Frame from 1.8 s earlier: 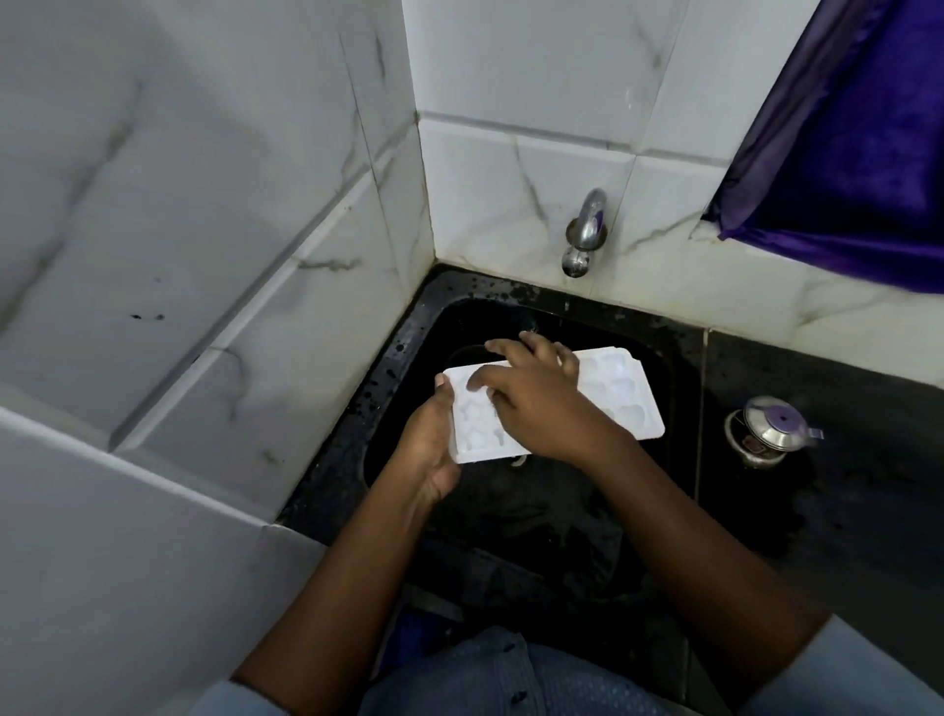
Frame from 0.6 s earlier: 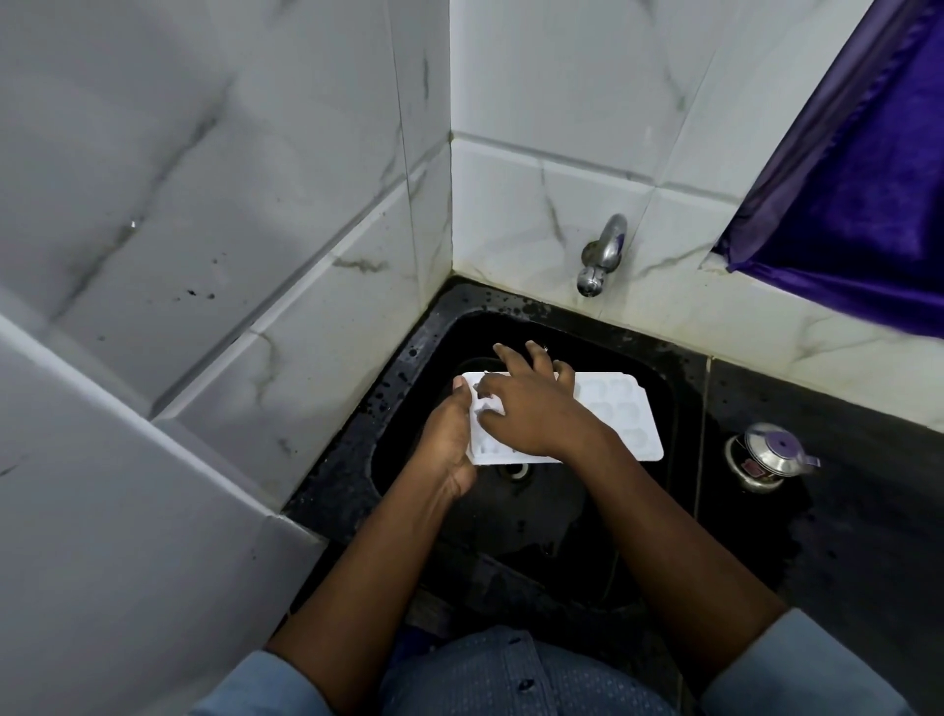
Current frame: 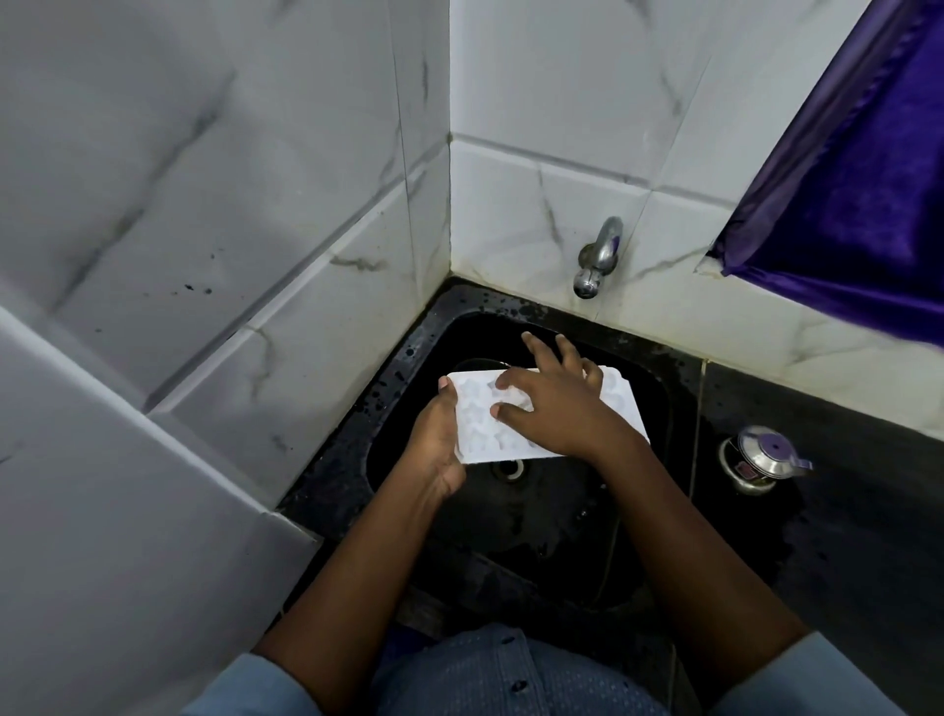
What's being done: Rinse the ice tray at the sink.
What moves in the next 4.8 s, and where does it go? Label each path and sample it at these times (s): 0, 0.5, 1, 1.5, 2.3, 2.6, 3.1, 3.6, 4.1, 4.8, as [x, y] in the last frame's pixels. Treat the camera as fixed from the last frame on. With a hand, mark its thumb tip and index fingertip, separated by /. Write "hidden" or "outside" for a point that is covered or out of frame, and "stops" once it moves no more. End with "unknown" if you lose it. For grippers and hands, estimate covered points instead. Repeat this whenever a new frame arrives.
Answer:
right hand: [493, 405]/[496, 388] [484, 416]/[492, 395] [481, 412]/[492, 393] [477, 413]/[490, 389] [498, 423]/[518, 388] [496, 425]/[517, 391] [495, 427]/[521, 396] [524, 410]/[550, 375] [531, 419]/[553, 396] [528, 413]/[549, 399]

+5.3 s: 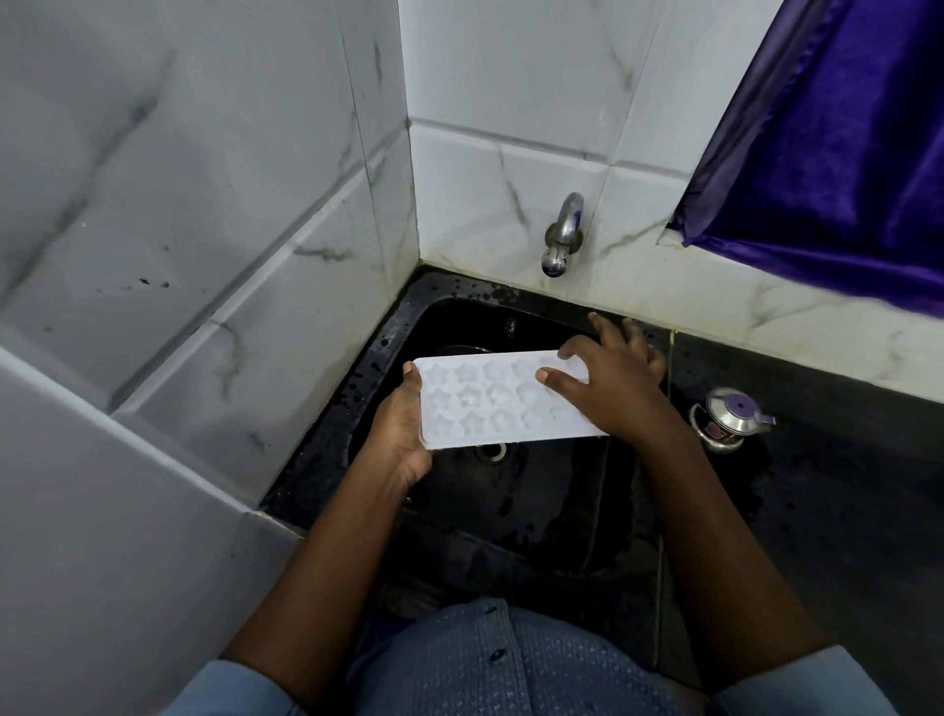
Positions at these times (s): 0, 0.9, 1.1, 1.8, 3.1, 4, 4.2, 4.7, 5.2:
white plastic ice cube tray: [515, 397] [514, 400] [514, 400] [521, 403] [514, 405] [521, 407] [524, 412] [530, 413] [531, 412]
left hand: [408, 360]/[452, 377] [409, 360]/[458, 376] [409, 358]/[457, 375] [416, 361]/[464, 379] [410, 367]/[458, 380] [419, 365]/[464, 379] [422, 365]/[469, 381] [430, 368]/[475, 383] [431, 365]/[477, 380]
right hand: [541, 371]/[559, 358] [532, 378]/[548, 369] [539, 377]/[559, 373] [538, 388]/[553, 376] [560, 384]/[576, 380] [570, 384]/[585, 379] [573, 391]/[589, 389] [579, 392]/[597, 385] [572, 392]/[595, 393]

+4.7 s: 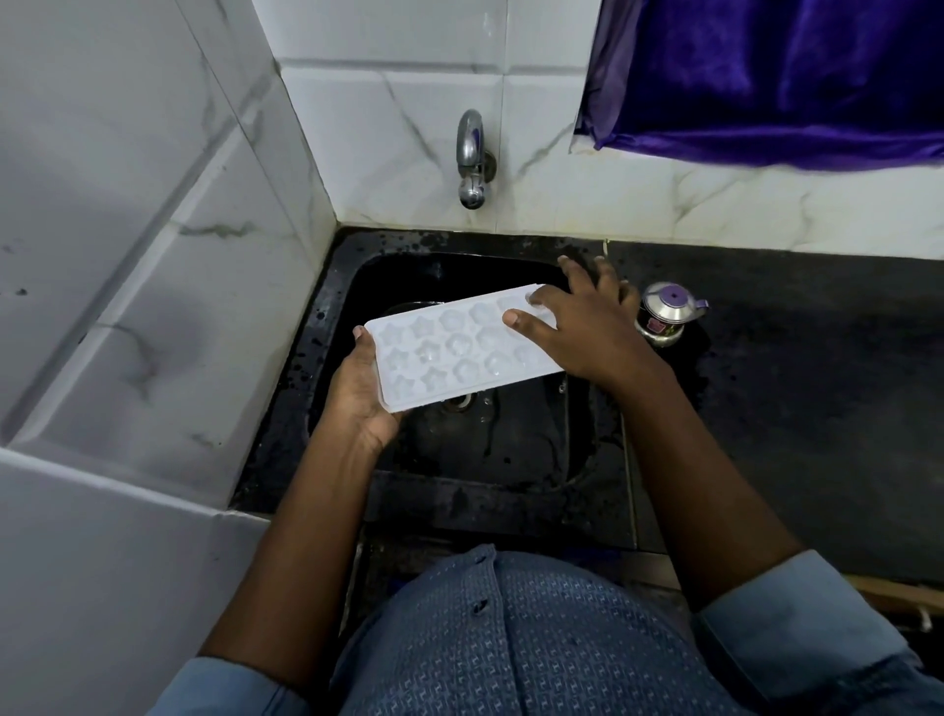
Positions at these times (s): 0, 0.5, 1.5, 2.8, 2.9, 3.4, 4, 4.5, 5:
right hand: [511, 311]/[531, 304] [504, 313]/[530, 311] [523, 340]/[536, 313] [506, 336]/[527, 309] [497, 348]/[520, 304] [490, 355]/[512, 337] [489, 349]/[506, 328] [485, 351]/[506, 337] [487, 353]/[498, 327]

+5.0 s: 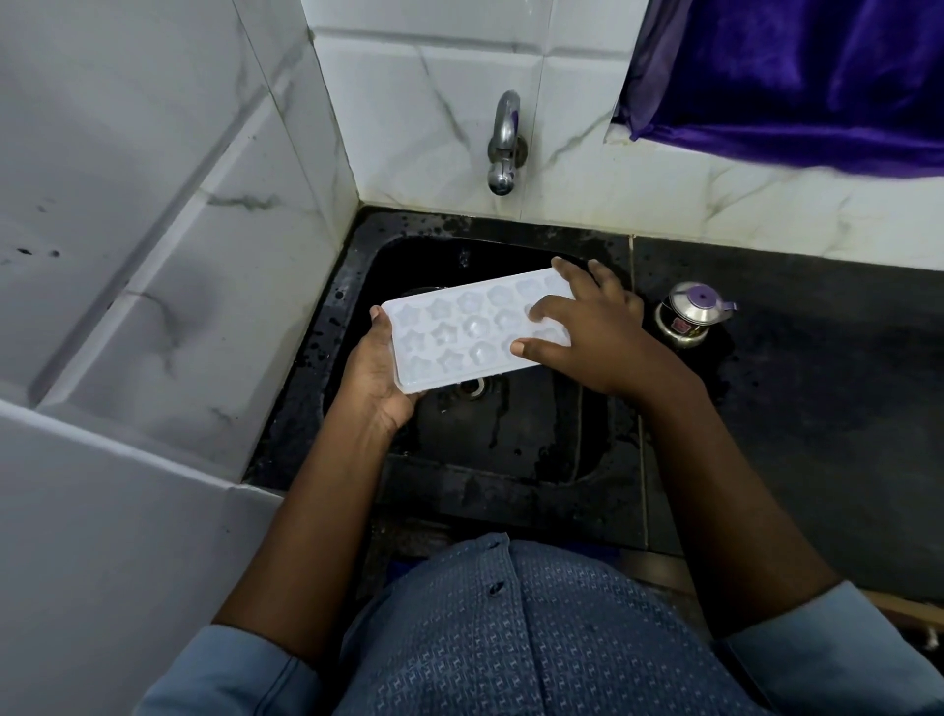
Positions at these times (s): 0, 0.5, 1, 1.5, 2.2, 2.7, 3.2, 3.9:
white plastic ice cube tray: [494, 328] [497, 333] [499, 331] [498, 329] [498, 331] [501, 337] [502, 339] [510, 343]
left hand: [377, 307]/[431, 315] [380, 309]/[437, 319] [379, 307]/[435, 317] [380, 305]/[436, 314] [378, 308]/[437, 316] [378, 313]/[437, 322] [381, 312]/[441, 324] [388, 317]/[447, 329]
right hand: [515, 344]/[526, 318] [491, 361]/[502, 334] [493, 357]/[506, 337] [494, 351]/[508, 330] [492, 350]/[503, 332] [469, 363]/[477, 336] [467, 362]/[481, 340] [474, 367]/[490, 352]

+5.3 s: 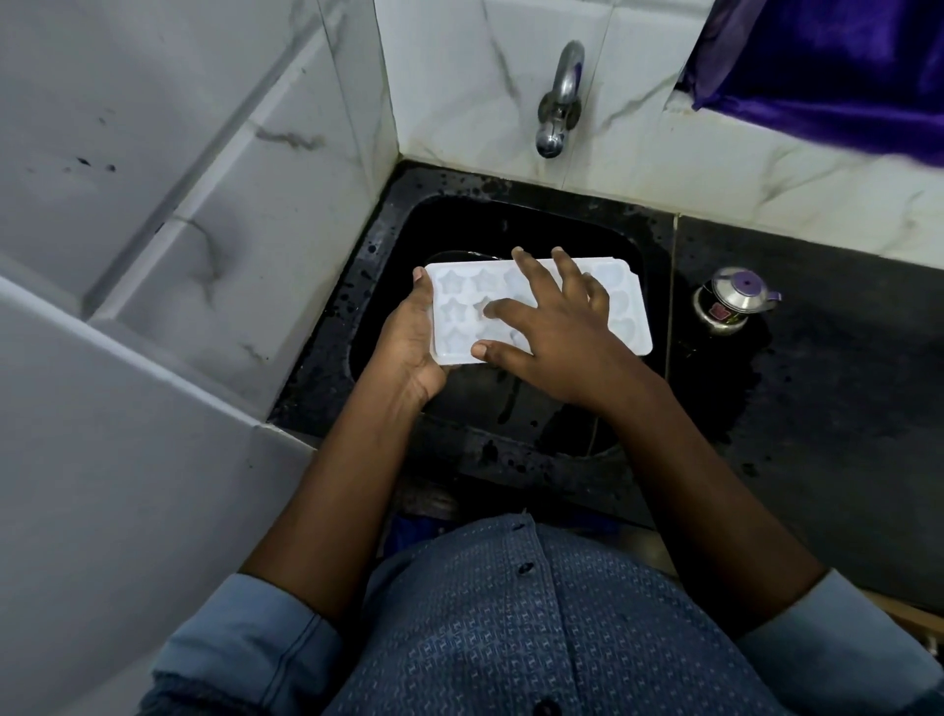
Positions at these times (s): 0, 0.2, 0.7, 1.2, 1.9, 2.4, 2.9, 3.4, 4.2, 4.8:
right hand: [478, 341]/[484, 309] [479, 339]/[485, 310] [477, 337]/[484, 309] [476, 328]/[488, 310] [472, 320]/[490, 310] [449, 339]/[459, 313] [443, 335]/[458, 315] [442, 350]/[451, 315] [449, 359]/[453, 317] [470, 374]/[467, 325]

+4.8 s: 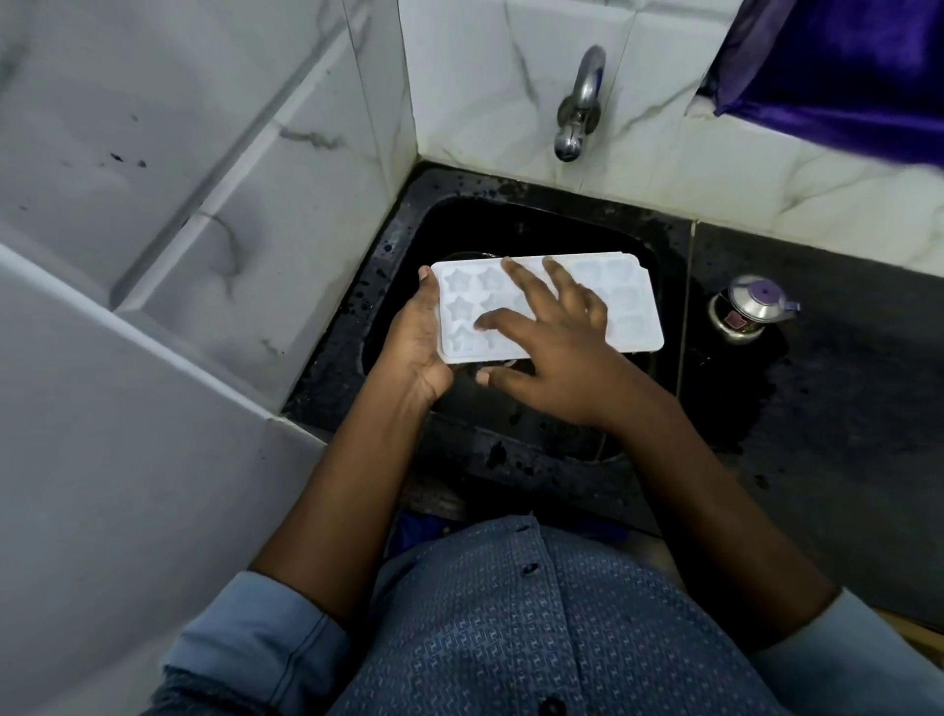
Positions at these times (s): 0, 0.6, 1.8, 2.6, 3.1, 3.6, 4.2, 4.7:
right hand: [482, 374]/[480, 325] [468, 389]/[458, 339] [480, 366]/[473, 315] [487, 368]/[483, 334] [490, 367]/[488, 336] [494, 364]/[495, 335] [521, 344]/[526, 315] [519, 364]/[520, 333]

